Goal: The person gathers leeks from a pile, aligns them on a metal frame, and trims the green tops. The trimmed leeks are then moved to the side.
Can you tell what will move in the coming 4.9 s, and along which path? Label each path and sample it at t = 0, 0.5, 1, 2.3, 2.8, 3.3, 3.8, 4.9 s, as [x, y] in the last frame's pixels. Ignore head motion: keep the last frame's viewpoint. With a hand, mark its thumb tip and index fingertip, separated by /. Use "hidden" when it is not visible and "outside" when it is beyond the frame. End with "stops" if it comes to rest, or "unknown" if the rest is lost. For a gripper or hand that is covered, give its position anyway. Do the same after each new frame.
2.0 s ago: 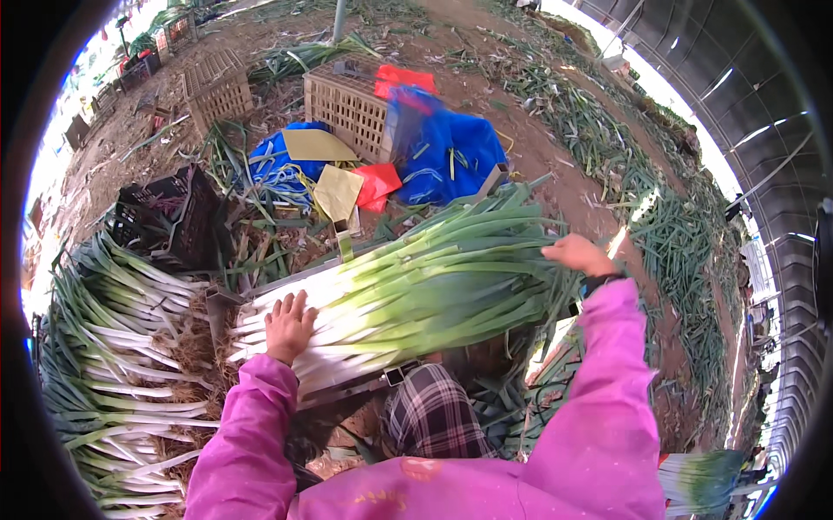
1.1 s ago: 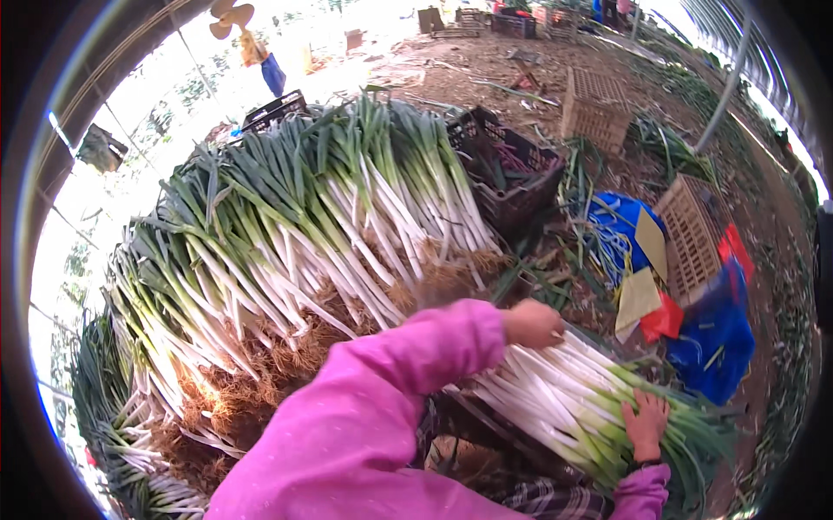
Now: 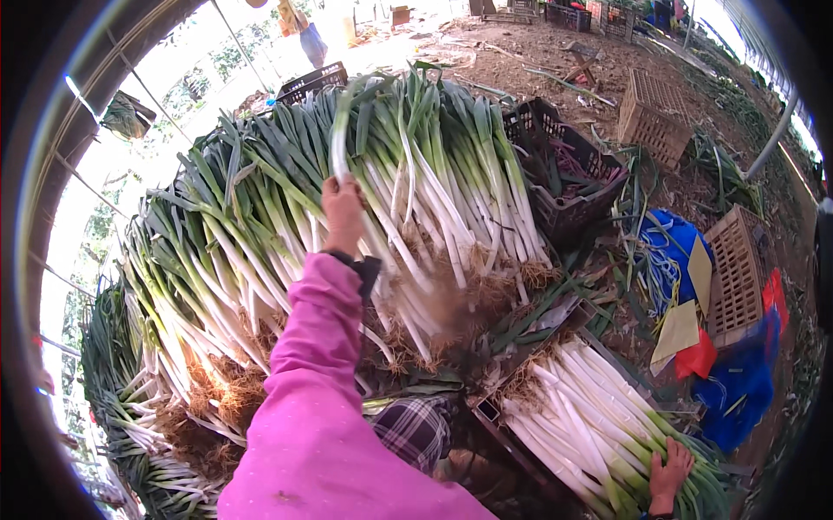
small bunch of leeks: [341, 166] [326, 222] [317, 218] outside [695, 471] [639, 419] [653, 430] [640, 416]
left hand: [347, 173]/[348, 176] [355, 230]/[351, 233] [335, 223]/[331, 232] outside [601, 462]/[642, 422] [606, 397]/[609, 365] [596, 385]/[598, 362] [567, 396]/[597, 375]
right hand: [656, 454]/[670, 437] [657, 454]/[671, 437] [657, 453]/[672, 437] [514, 363]/[528, 306] unknown

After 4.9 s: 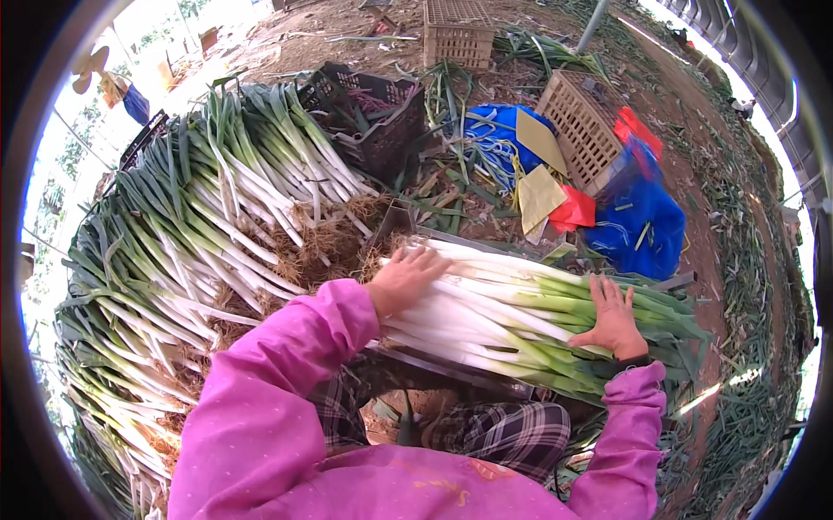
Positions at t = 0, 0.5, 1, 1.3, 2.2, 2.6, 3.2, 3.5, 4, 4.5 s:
single leek: hidden hidden hidden hidden [217, 243] [212, 243] [412, 119] [539, 257] [522, 268] [509, 263]
left hand: [433, 289]/[449, 258] [407, 289]/[425, 261] [413, 266]/[415, 246] [271, 206]/[272, 196] [227, 259]/[218, 262] [220, 240]/[217, 246] [425, 128]/[428, 107] [522, 261]/[544, 242] [473, 255]/[481, 250] [420, 243]/[418, 242]
right hand: [574, 343]/[596, 272] [547, 350]/[566, 289] [560, 345]/[574, 273] [551, 350]/[566, 290] [556, 343]/[576, 286] [555, 341]/[574, 286] [539, 334]/[559, 279] [530, 340]/[555, 286] [529, 342]/[555, 286] [575, 285]/[574, 275]

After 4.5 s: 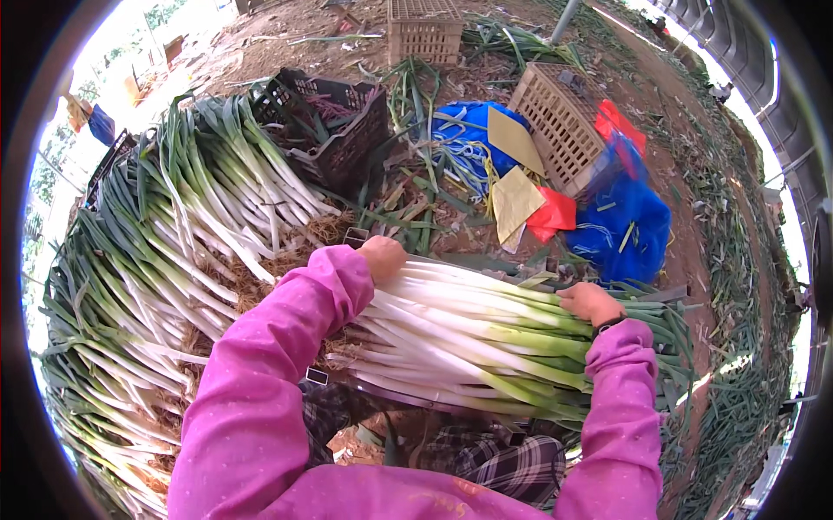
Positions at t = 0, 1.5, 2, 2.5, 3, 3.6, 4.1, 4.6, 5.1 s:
single leek: hidden [182, 271] [153, 209] [525, 316] [504, 284] [530, 289] [517, 287] hidden hidden
single leek: hidden hidden hidden hidden hidden hidden hidden [199, 263] [176, 241]
left hand: [390, 265]/[389, 263] [193, 272]/[185, 277] [155, 182]/[159, 168] [525, 328]/[544, 305] [476, 283]/[493, 267] [477, 284]/[473, 270] [401, 279]/[405, 261] [227, 278]/[228, 278] [182, 232]/[188, 232]
right hand: [561, 302]/[559, 290] [554, 299]/[563, 303] [538, 299]/[544, 301] [531, 313]/[539, 300] [522, 311]/[536, 303] [568, 292]/[566, 278] [682, 359]/[693, 343] [693, 312]/[700, 295] [670, 291]/[684, 265]

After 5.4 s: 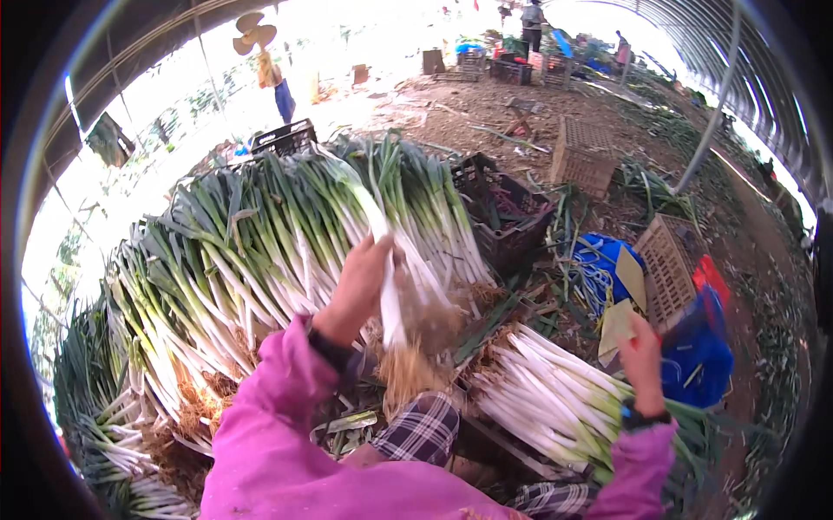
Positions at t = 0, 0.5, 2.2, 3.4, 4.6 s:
single leek: [377, 227] [551, 358] hidden hidden hidden
single leek: hidden hidden hidden [458, 198] [608, 380]
left hand: [389, 235]/[398, 243] [456, 407]/[494, 371] [343, 278]/[338, 272] [461, 196]/[460, 191] [567, 361]/[578, 356]
right hand: [618, 334]/[632, 310] [670, 292]/[650, 281] [633, 397]/[635, 393] [641, 411]/[649, 404] [634, 414]/[643, 403]

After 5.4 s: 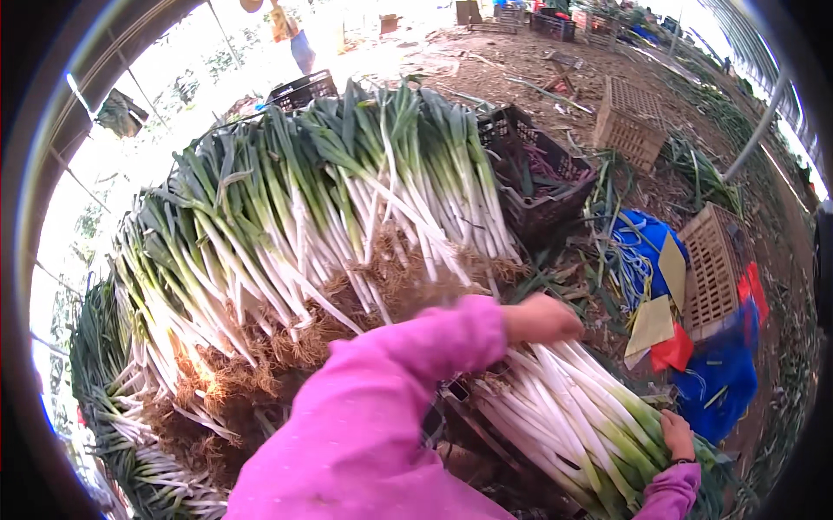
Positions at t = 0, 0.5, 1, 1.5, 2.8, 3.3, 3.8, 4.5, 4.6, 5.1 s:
single leek: [397, 204] [377, 202] [519, 240] [641, 416] [652, 406] [651, 410] hidden hidden hidden hidden
left hand: [559, 326]/[562, 321] [408, 206]/[401, 212] [535, 320]/[545, 279] [595, 374]/[610, 367] [570, 345]/[570, 334] [569, 347]/[569, 336] [558, 346]/[562, 339] [371, 236]/[366, 234] [373, 236]/[366, 234] [388, 220]/[384, 206]
right hand: [665, 416]/[666, 410] [670, 423]/[681, 408] [662, 392]/[671, 371] [719, 457]/[715, 439] [685, 411]/[687, 406] [717, 449]/[717, 454] [708, 431]/[709, 442] [673, 420]/[675, 409] stops

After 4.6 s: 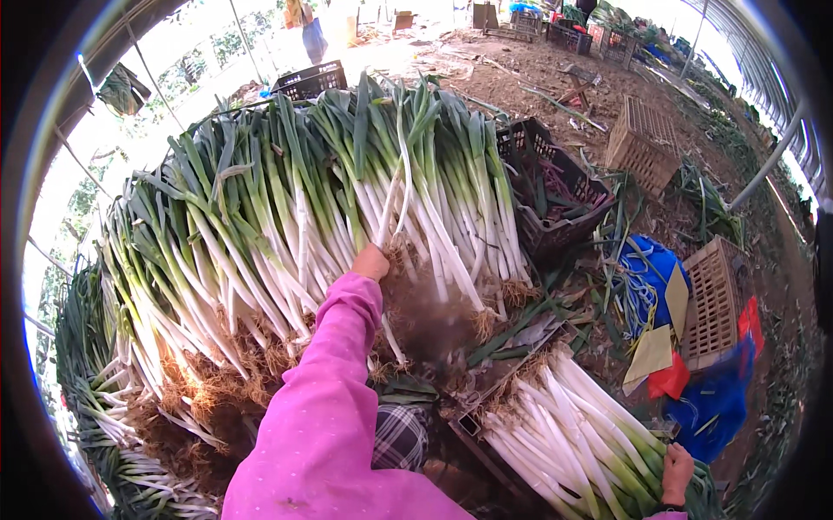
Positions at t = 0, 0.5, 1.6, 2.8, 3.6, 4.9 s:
single leek: hidden [393, 209] [535, 416] [466, 248] [656, 493] [626, 425]
left hand: [384, 247]/[376, 244] [404, 234]/[399, 217] outside/[414, 507] [425, 313]/[427, 293] [551, 428]/[575, 412] [536, 392]/[554, 383]
right hand: [667, 455]/[670, 445] [667, 456]/[671, 445] [573, 328]/[570, 307] [599, 400]/[599, 380] unknown

